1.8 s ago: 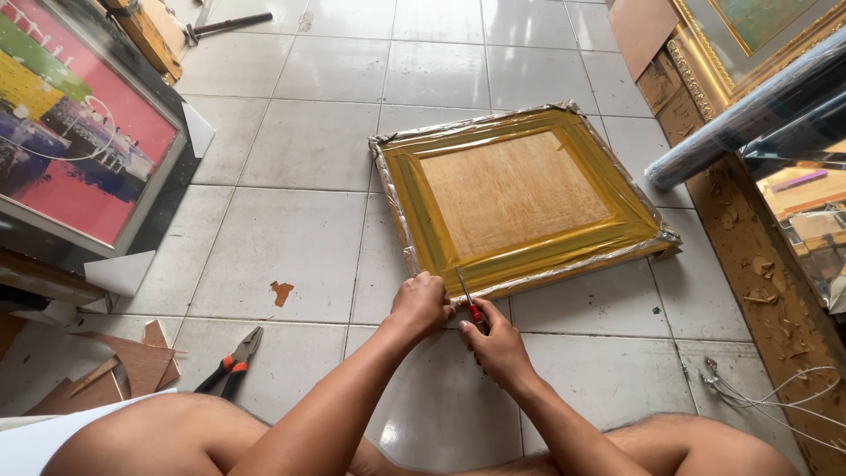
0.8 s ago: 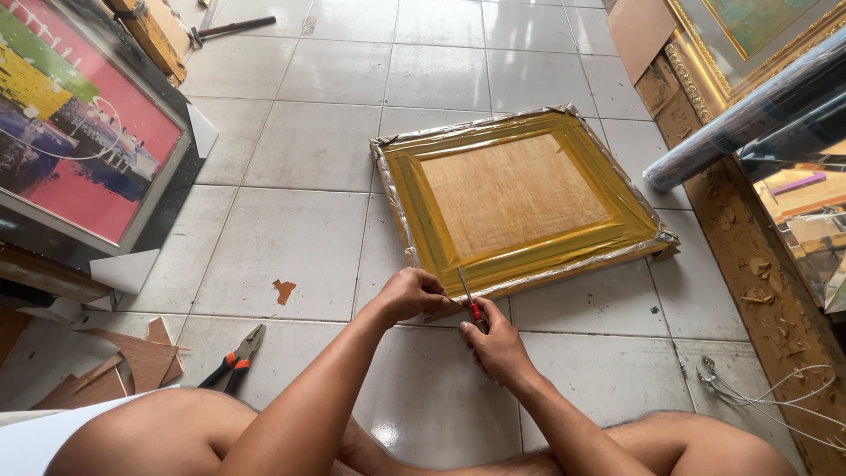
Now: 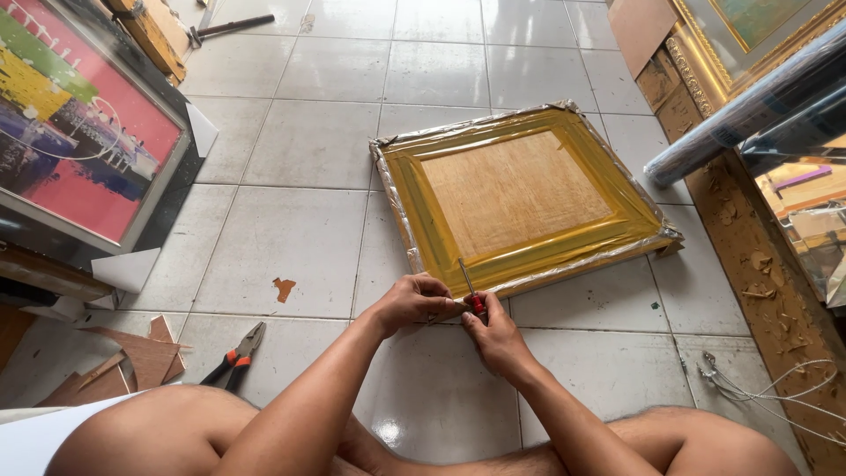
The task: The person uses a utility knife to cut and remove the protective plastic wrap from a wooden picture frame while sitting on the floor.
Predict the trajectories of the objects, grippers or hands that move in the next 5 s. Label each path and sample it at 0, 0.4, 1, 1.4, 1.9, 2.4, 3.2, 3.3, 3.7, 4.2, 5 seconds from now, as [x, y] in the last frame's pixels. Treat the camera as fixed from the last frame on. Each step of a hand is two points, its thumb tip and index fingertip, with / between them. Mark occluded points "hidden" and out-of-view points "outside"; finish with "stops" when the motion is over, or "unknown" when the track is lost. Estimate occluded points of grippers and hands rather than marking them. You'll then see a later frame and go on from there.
screwdriver with red and clear handle: [477, 303] [480, 302] [477, 306] [490, 295] [464, 294] [465, 293] [462, 299] [460, 299] [468, 296] [465, 322] [460, 332]
left hand: [453, 309]/[454, 304] [447, 316]/[449, 309] [451, 328]/[449, 319] [437, 318]/[444, 318] [446, 344]/[438, 273] [446, 344]/[438, 280] [423, 320]/[429, 291] [424, 325]/[434, 292] [429, 328]/[435, 295] [436, 307]/[425, 323] [441, 311]/[431, 322]
right hand: [462, 315]/[462, 299] [465, 312]/[463, 305] [462, 325]/[460, 321] [471, 300]/[468, 290] [457, 304]/[461, 303] [457, 300]/[461, 302] [460, 309]/[468, 312] [457, 303]/[465, 311] [457, 304]/[465, 309] [469, 341]/[465, 313] [459, 332]/[450, 312]

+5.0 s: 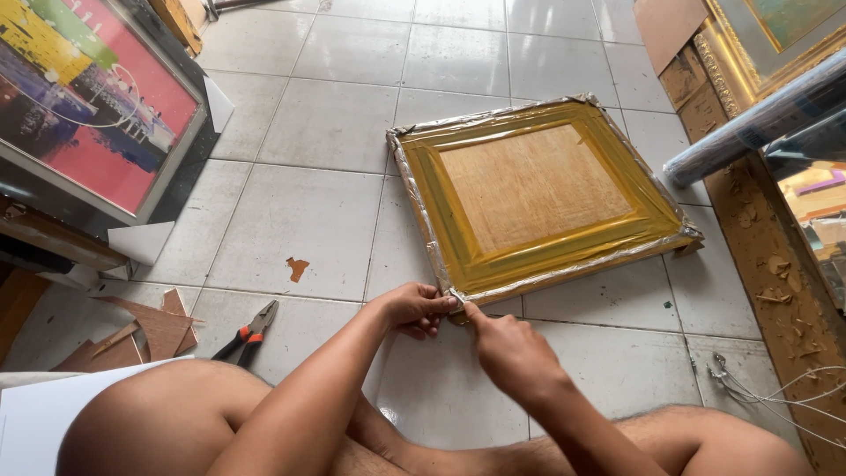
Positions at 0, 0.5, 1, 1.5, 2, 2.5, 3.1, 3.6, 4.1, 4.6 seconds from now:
screwdriver with red and clear handle: [476, 324] [472, 323] [472, 325] [468, 316] [501, 296] [500, 292] [501, 291] [502, 290] [500, 290] [504, 300]
left hand: [456, 302]/[445, 313] [450, 294]/[442, 309] [449, 297]/[444, 310] [452, 296]/[446, 309] [451, 299]/[432, 296] [448, 286]/[455, 286] [444, 291]/[451, 290] [447, 287]/[434, 287] [457, 297]/[438, 290] [455, 297]/[440, 296]
right hand: [477, 324]/[466, 304] [467, 337]/[463, 305] [465, 334]/[462, 302] [462, 325]/[465, 292] [482, 301]/[495, 280] [493, 305]/[505, 270] [498, 305]/[505, 272] [498, 305]/[505, 271] [485, 301]/[487, 285] [510, 304]/[498, 294]

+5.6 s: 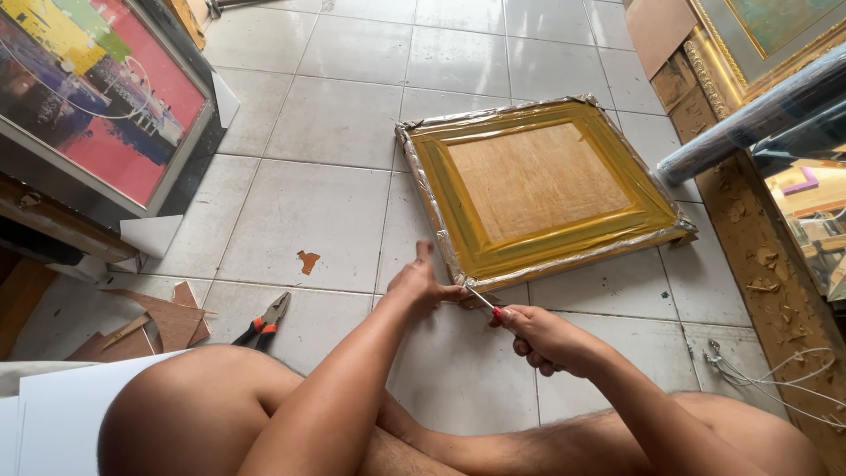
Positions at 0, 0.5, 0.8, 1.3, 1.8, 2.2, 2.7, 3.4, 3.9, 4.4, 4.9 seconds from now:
screwdriver with red and clear handle: [498, 313] [486, 324] [474, 325] [491, 328] [493, 323] [480, 320] [492, 322] [504, 325] [510, 321] [500, 315] [506, 312]
left hand: [469, 294]/[433, 250] [465, 299]/[456, 250] [468, 301]/[456, 250] [468, 301]/[456, 249] [469, 296]/[456, 248] [470, 296]/[460, 250] [470, 297]/[458, 250] [456, 307]/[455, 250] [462, 310]/[460, 307] [449, 326]/[458, 293] [455, 338]/[459, 301]
right hand: [507, 311]/[493, 325] [486, 326]/[489, 332] [473, 326]/[463, 337] [494, 324]/[478, 332] [499, 315]/[484, 327] [480, 320]/[470, 330] [493, 317]/[483, 331] [504, 334]/[498, 321] [515, 346]/[512, 322] [506, 326]/[490, 311] [511, 319]/[495, 306]

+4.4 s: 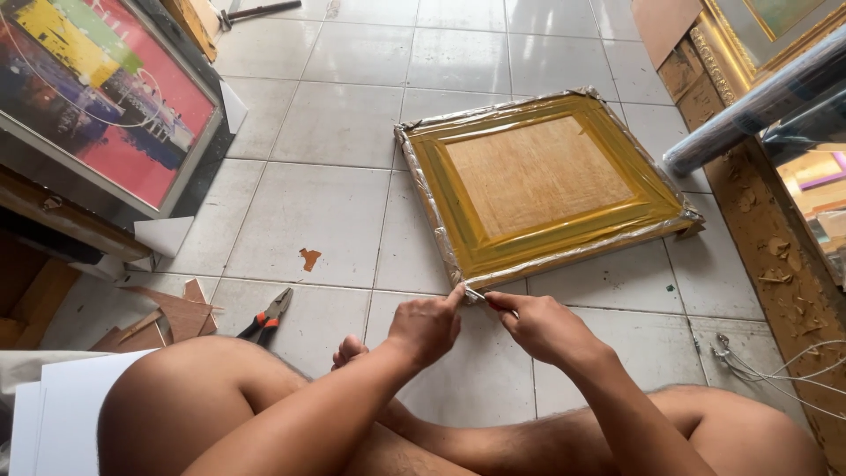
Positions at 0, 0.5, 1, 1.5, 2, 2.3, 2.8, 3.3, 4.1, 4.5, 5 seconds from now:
screwdriver with red and clear handle: [500, 304] [505, 302] [496, 305] [481, 296] [475, 297] [485, 301] [480, 308] [492, 334] [496, 342] [500, 334] [467, 290]
left hand: [452, 318]/[460, 285] [458, 330]/[462, 294] [458, 331]/[458, 293] [409, 288]/[445, 243] [418, 293]/[446, 253] [427, 286]/[443, 255] [434, 279]/[448, 253] [436, 274]/[452, 253] [424, 267]/[434, 286] [433, 275]/[418, 278] [426, 269]/[418, 274]
right hand: [505, 315]/[490, 300] [510, 307]/[495, 295] [496, 313]/[486, 299] [486, 309]/[480, 289] [482, 300]/[466, 302] [491, 312]/[487, 286] [487, 317]/[469, 291] [494, 352]/[496, 342] [497, 361]/[502, 341] [497, 350]/[502, 343] [466, 298]/[460, 283]

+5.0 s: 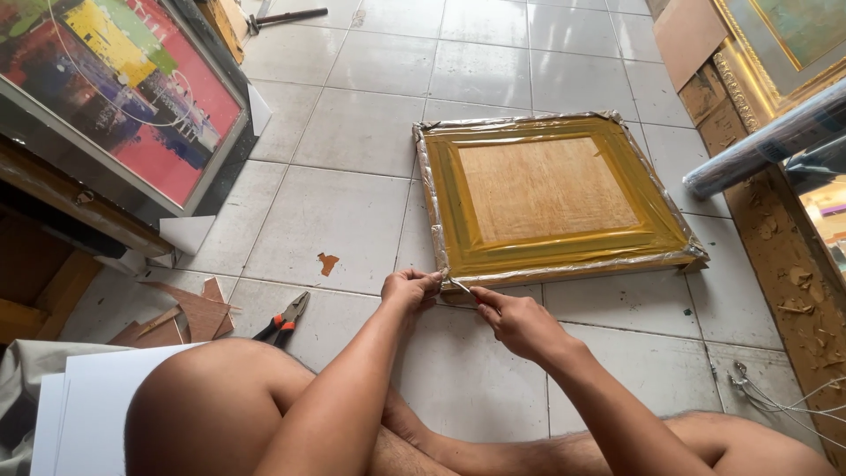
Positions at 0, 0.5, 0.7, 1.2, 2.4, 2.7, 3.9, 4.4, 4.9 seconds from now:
wooden picture frame with yellow tape and plastic wrap: [549, 192] [547, 190] [549, 192] [548, 190] [538, 185] [553, 194] [555, 196] [547, 209] [543, 208]
screwdriver with red and clear handle: [484, 300] [481, 298] [482, 304] [480, 313] [496, 334] [530, 360] stops
left hand: [441, 277]/[432, 282] [445, 278]/[433, 281] [446, 279]/[432, 282] [439, 276]/[432, 282] [355, 275]/[338, 279] [470, 304]/[468, 282] [486, 299]/[495, 282] [461, 301]/[459, 300] [487, 301]/[482, 297]
right hand: [482, 309]/[476, 293] [483, 302]/[474, 293] [488, 302]/[484, 304] [484, 299]/[475, 327] [490, 342]/[505, 325] [496, 289]/[505, 289] [548, 318]/[545, 303] [553, 297]/[554, 281] [524, 289]/[531, 296]

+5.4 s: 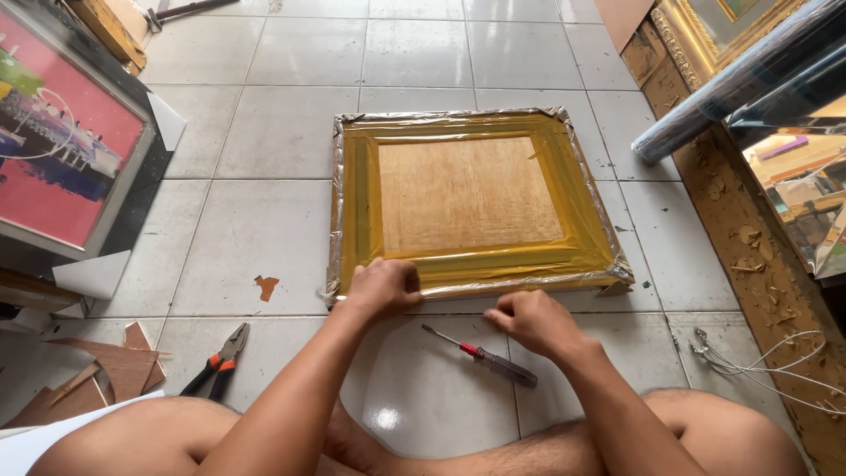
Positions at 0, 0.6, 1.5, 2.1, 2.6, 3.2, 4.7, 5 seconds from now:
left hand: [421, 297]/[413, 295] [444, 293]/[436, 291] [445, 291]/[438, 290] [448, 294]/[441, 292] [445, 289]/[439, 290] [423, 306]/[416, 301] [453, 300]/[454, 297] [446, 291]/[449, 292]
right hand: [493, 317]/[505, 336] [484, 279]/[494, 280] [501, 305]/[512, 317] [499, 279]/[509, 286] [526, 319]/[531, 331] [516, 295]/[521, 290] [525, 304]/[522, 293] [577, 295]/[564, 276]

